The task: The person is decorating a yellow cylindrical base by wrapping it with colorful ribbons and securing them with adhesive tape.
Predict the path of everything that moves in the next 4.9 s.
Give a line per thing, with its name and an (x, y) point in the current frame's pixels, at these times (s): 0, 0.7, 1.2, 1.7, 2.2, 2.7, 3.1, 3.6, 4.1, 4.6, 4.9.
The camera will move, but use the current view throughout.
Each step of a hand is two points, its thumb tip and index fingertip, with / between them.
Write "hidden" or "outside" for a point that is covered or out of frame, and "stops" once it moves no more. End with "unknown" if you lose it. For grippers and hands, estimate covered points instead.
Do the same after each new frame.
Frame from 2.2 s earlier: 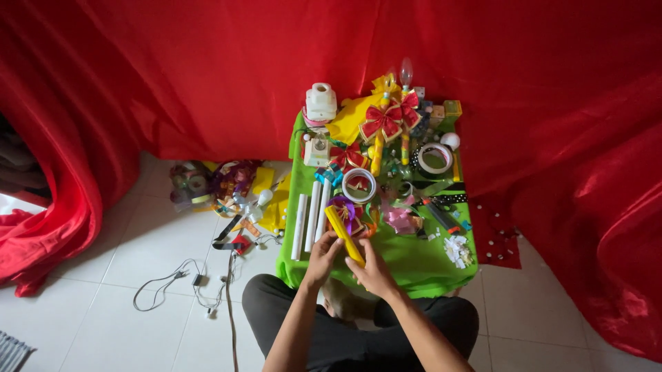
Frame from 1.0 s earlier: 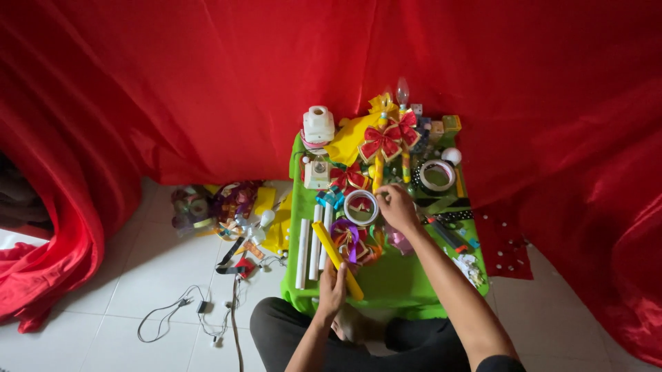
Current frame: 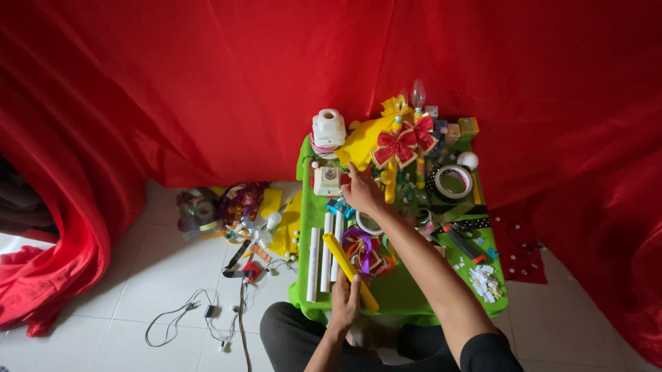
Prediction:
yellow tube: (351, 272) (350, 271) (346, 270) (347, 271) (346, 274) (345, 275) (345, 276) (343, 278) (333, 259) (327, 253) (331, 251)
left hand: (357, 277)/(359, 265) (357, 275)/(361, 270) (355, 275)/(356, 265) (354, 275)/(355, 266) (354, 275)/(359, 274) (353, 277)/(359, 275) (351, 278)/(357, 274) (349, 279)/(356, 277) (349, 278)/(323, 267) (335, 276)/(316, 264) (332, 276)/(319, 264)
right hand: (346, 187)/(352, 163) (360, 198)/(359, 189) (357, 206)/(351, 198) (351, 218)/(349, 216) (359, 215)/(358, 209) (360, 239)/(355, 231) (359, 237)/(358, 224) (365, 237)/(359, 223) (362, 240)/(353, 225) (359, 240)/(352, 227) (356, 239)/(352, 229)

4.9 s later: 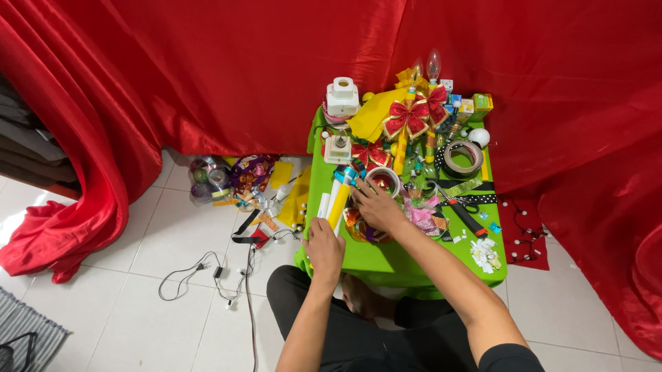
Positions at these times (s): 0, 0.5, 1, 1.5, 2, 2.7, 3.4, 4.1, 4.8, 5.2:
yellow tube: (335, 213) (326, 210) (327, 209) (326, 208) (326, 208) (322, 208) (362, 244) stops
green glitter ribbon: (462, 187) (462, 187) (370, 187) (369, 165) (370, 151) (384, 115) (545, 77) (348, 125) (376, 160) (376, 160)
pink glitter ribbon: (420, 214) (420, 214) (420, 214) (420, 214) (420, 214) (420, 214) (420, 214) (420, 214) (414, 223) (429, 194)
left hand: (335, 237)/(322, 225) (328, 230)/(319, 226) (338, 230)/(318, 223) (338, 230)/(317, 224) (339, 231)/(317, 224) (337, 228)/(314, 225) (379, 259)/(371, 258) (373, 254)/(365, 259) (374, 254)/(374, 254) (373, 253)/(376, 249)
right hand: (360, 203)/(356, 194) (373, 201)/(367, 192) (377, 198)/(375, 185) (381, 180)/(377, 160) (377, 163)/(377, 143) (396, 132)/(389, 95) outside (346, 144)/(354, 127) (419, 228)/(411, 219) (447, 193)/(443, 191)

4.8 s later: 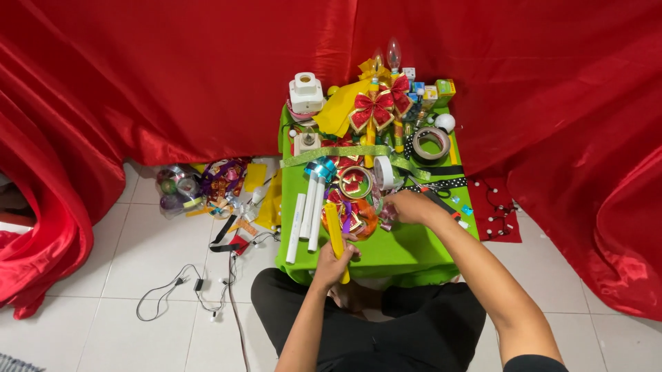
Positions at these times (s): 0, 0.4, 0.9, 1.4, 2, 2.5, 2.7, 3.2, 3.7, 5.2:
yellow tube: (337, 242) (337, 242) (338, 242) (349, 255) (300, 239) (329, 239) (338, 242) (335, 246) stops
pink glitter ribbon: (389, 214) (400, 185) (430, 189) (398, 252) (378, 245) (387, 241) (415, 240) (426, 239) (419, 236) (386, 253)
left hand: (354, 248)/(353, 248) (353, 247)/(355, 243) (354, 247)/(356, 242) (358, 252)/(361, 253) (324, 225)/(312, 239) (354, 239)/(341, 245) (366, 245)/(352, 250) (366, 248)/(352, 253) (356, 247)/(344, 252) (358, 248)/(344, 254)
right hand: (396, 218)/(388, 209) (419, 181)/(415, 179) (431, 169)/(431, 168) (382, 239)/(382, 240) (420, 243)/(419, 243) (415, 233)/(413, 212) (374, 256)/(367, 231) (375, 254)/(372, 240) (419, 245)/(435, 225) (420, 247)/(408, 233)

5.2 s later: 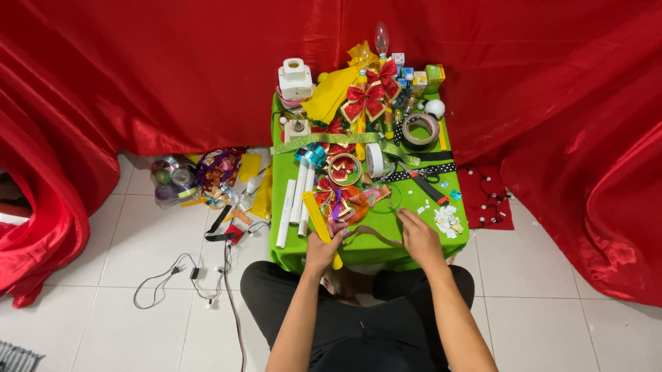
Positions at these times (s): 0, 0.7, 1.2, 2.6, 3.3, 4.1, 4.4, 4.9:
yellow tube: (322, 229) (338, 243) (360, 255) (332, 252) (321, 252) (303, 247) stops
pink glitter ribbon: (370, 231) (373, 239) (384, 235) (382, 242) (384, 270) (389, 277) (388, 276) (384, 266)
left hand: (347, 230)/(333, 235) (363, 246)/(353, 253) (367, 258)/(364, 267) (365, 253)/(347, 265) (355, 249)/(337, 262) (334, 242)/(320, 252) (335, 243)/(322, 253) (338, 249)/(324, 257)
right hand: (409, 230)/(398, 216) (382, 242)/(388, 221) (369, 253)/(379, 223) (373, 254)/(381, 225) (404, 250)/(402, 241) (439, 270)/(444, 267) (438, 269)/(443, 266) (418, 267)/(420, 255)

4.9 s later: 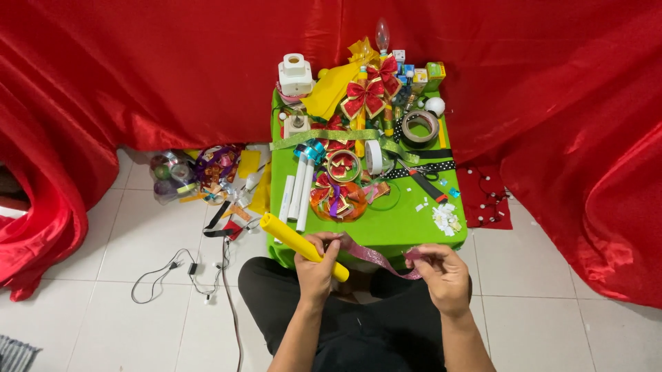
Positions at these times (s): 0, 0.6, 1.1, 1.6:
yellow tube: (304, 247) (341, 337) (349, 337) (318, 249)
pink glitter ribbon: (383, 262) (388, 276) (388, 278) (383, 249)
left hand: (337, 245)/(323, 253) (366, 282)/(348, 298) (367, 287)/(352, 299) (347, 252)/(332, 260)
right hand: (417, 265)/(419, 252) (412, 271)/(414, 267) (407, 274)/(411, 274) (407, 215)/(408, 209)

